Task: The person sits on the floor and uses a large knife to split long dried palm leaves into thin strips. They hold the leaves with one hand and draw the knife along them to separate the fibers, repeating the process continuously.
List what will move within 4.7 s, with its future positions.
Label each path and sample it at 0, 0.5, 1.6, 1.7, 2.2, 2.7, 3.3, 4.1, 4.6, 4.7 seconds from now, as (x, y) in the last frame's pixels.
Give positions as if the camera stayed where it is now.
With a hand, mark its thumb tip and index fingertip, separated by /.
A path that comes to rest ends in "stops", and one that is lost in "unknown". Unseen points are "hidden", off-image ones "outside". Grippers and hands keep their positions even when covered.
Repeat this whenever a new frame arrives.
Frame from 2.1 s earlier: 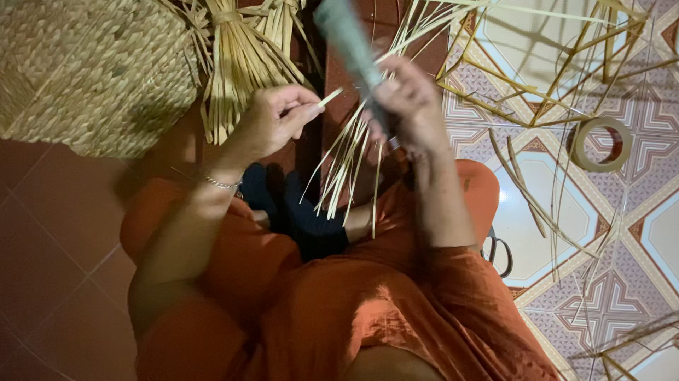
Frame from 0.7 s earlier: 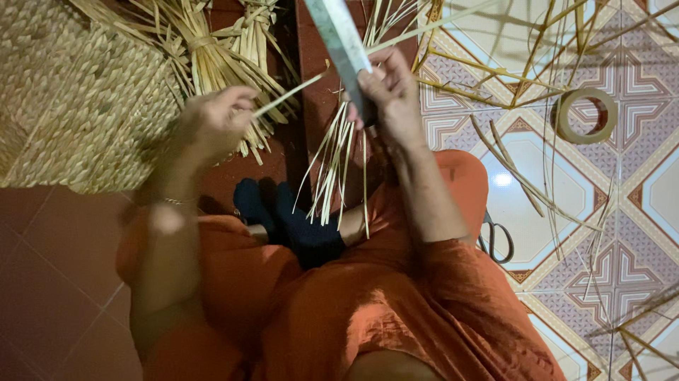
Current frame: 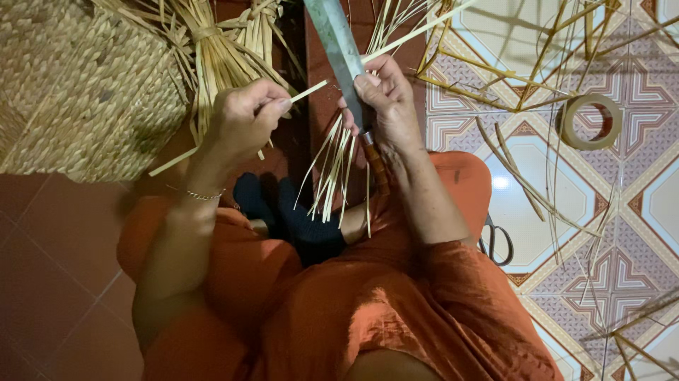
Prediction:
large cleaver knife with wooden handle: (351, 83) (344, 80) (428, 66) (447, 60) (515, 55) (430, 87) (380, 93) (498, 58) (511, 62) (507, 63)
thin pale palm leaf strip: (318, 86) (312, 86) (360, 70) (362, 68) (301, 41) (367, 53) (353, 72) (384, 20) (405, 13) (392, 25)
left hand: (282, 97)/(284, 104) (291, 104)/(293, 99) (260, 104)/(260, 104) (252, 105)/(254, 105) (227, 68)/(235, 78) (268, 83)/(269, 90) (347, 77)/(344, 68) (87, 13)/(95, 20) (177, 47)/outside (212, 50)/outside
right hand: (358, 77)/(360, 70) (350, 79)/(355, 71) (438, 55)/(443, 51) (457, 47)/(463, 44) (528, 45)/(533, 35) (445, 70)/(436, 18) (386, 92)/(372, 57) (507, 58)/(511, 14) (513, 62)/(524, 22) (509, 66)/(516, 25)

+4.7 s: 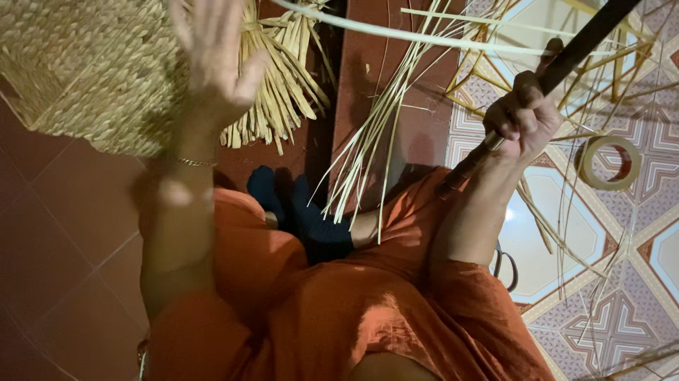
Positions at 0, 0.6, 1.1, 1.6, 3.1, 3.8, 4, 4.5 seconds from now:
large cleaver knife with wooden handle: (541, 87) (547, 88) (388, 92) (395, 96) (380, 87) (401, 86) (411, 84) (442, 77)
thin pale palm leaf strip: (430, 39) (400, 48) (444, 61) (433, 66) (513, 63) (461, 69) (454, 73) (412, 75)
left hand: (254, 48)/outside (297, 90)/(303, 96) (331, 109)/(335, 114) (332, 111)/(332, 113) (312, 119)/(310, 79) (308, 103)/(303, 108) (301, 104)/(293, 109) (274, 101)/(269, 105)
right hand: (543, 90)/(555, 51) (541, 99)/(558, 32) (398, 97)/(396, 83) (404, 90)/(404, 77) (392, 93)/(395, 84) (411, 89)/(409, 82) (420, 86)/(422, 82) (451, 77)/(455, 74)

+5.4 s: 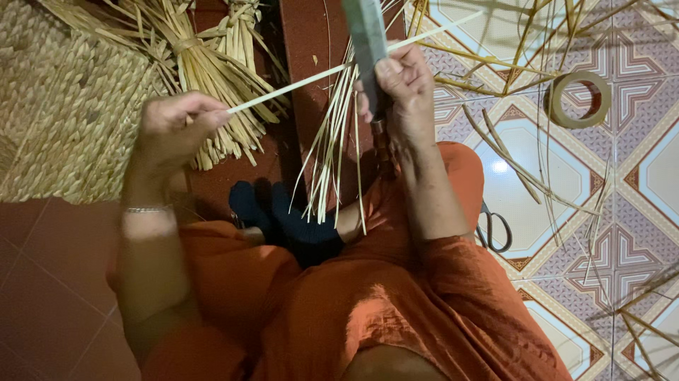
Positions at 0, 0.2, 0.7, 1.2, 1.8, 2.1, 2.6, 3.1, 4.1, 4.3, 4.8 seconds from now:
large cleaver knife with wooden handle: (370, 61) (388, 55) (449, 47) (318, 86) (361, 63) (410, 47) (445, 45) (562, 82) (573, 99) (568, 94) (542, 62)
thin pale palm leaf strip: (345, 67) (332, 71) (273, 28) (326, 65) (308, 83) (327, 74) (345, 69) (414, 29) hidden hidden hidden
left hand: (225, 110)/(225, 125) (208, 114)/(209, 125) (167, 90)/(180, 97) (278, 103)/(281, 103) (259, 103)/(258, 109) (236, 110)/(239, 117) (220, 109)/(221, 113) (281, 46)/(287, 44) unknown
right hand: (380, 59)/(383, 57) (396, 54)/(400, 54) (465, 28)/(459, 24) (329, 86)/(328, 77) (373, 60)/(378, 50) (416, 43)/(421, 36) (461, 39)/(465, 29) (593, 87)/(588, 79) (628, 96)/(627, 80) (631, 86)/(623, 76) (604, 43)/(598, 27)

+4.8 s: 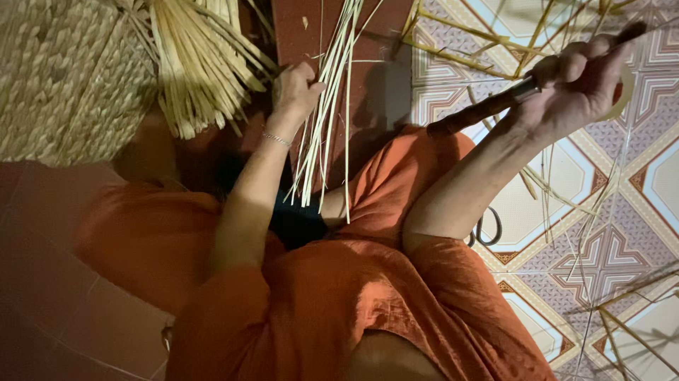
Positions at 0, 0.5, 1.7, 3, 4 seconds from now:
large cleaver knife with wooden handle: (557, 69) (547, 72) (279, 103) (384, 60) (414, 50)
thin pale palm leaf strip: (319, 76) (310, 73) (349, 39) (351, 55) (308, 60)
left hand: (321, 85)/(313, 86) (300, 85)/(298, 88) (250, 104)/(249, 101) (206, 99)/(204, 105) (195, 89)/(197, 100)
right hand: (631, 58)/(627, 39) (607, 58)/(611, 36) (289, 101)/(279, 74) (394, 57)/(397, 44) (426, 40)/(434, 34)

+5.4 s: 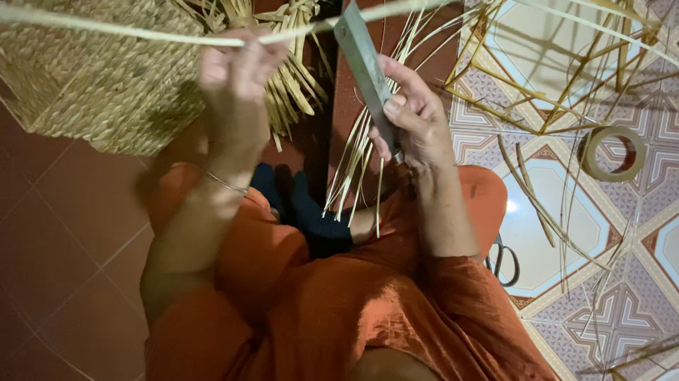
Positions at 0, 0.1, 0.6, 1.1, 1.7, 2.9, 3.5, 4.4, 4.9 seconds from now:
large cleaver knife with wooden handle: (377, 101) (378, 98) (394, 82) (356, 103) (379, 92) (415, 77) (387, 95) (456, 82) (524, 89)
thin pale palm leaf strip: (239, 41) (315, 56) (359, 58) (391, 78) (423, 67) (383, 83) (344, 89) (375, 85) (343, 78)
left hand: (253, 40)/(257, 35) (284, 57)/(291, 53) (345, 103)/(348, 108) (340, 99)/(344, 104) (342, 116)/(340, 117) (333, 109)/(337, 102) (324, 98)/(324, 100) (311, 106)/(312, 106) (284, 89)/(285, 97)
right hand: (389, 107)/(381, 64) (389, 103)/(383, 63) (403, 84)/(405, 58) (372, 107)/(370, 87) (392, 97)/(393, 89) (426, 77)/(431, 71) (403, 101)/(402, 63) (464, 75)/(469, 69) (542, 72)/(550, 63)

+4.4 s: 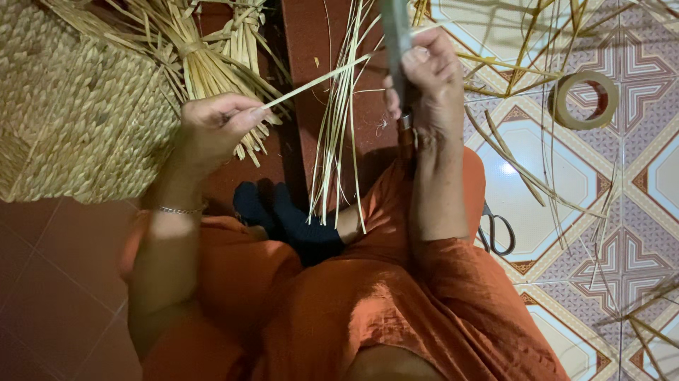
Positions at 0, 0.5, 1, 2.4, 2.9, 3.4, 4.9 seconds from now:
large cleaver knife with wooden handle: (399, 61) (475, 54) (317, 103) (358, 74) (355, 95) (361, 59) (403, 54)
thin pale palm leaf strip: (318, 80) (286, 81) (304, 46) hidden hidden hidden hidden
left hand: (260, 115)/(263, 114) (227, 103)/(233, 111) (251, 93)/(255, 103) outside unknown
right hand: (404, 53)/(409, 45) (488, 32)/(495, 21) (350, 104)/(362, 38) (365, 72)/(367, 44) (353, 74)/(346, 74) (373, 47)/(367, 27) (408, 43)/(397, 16)

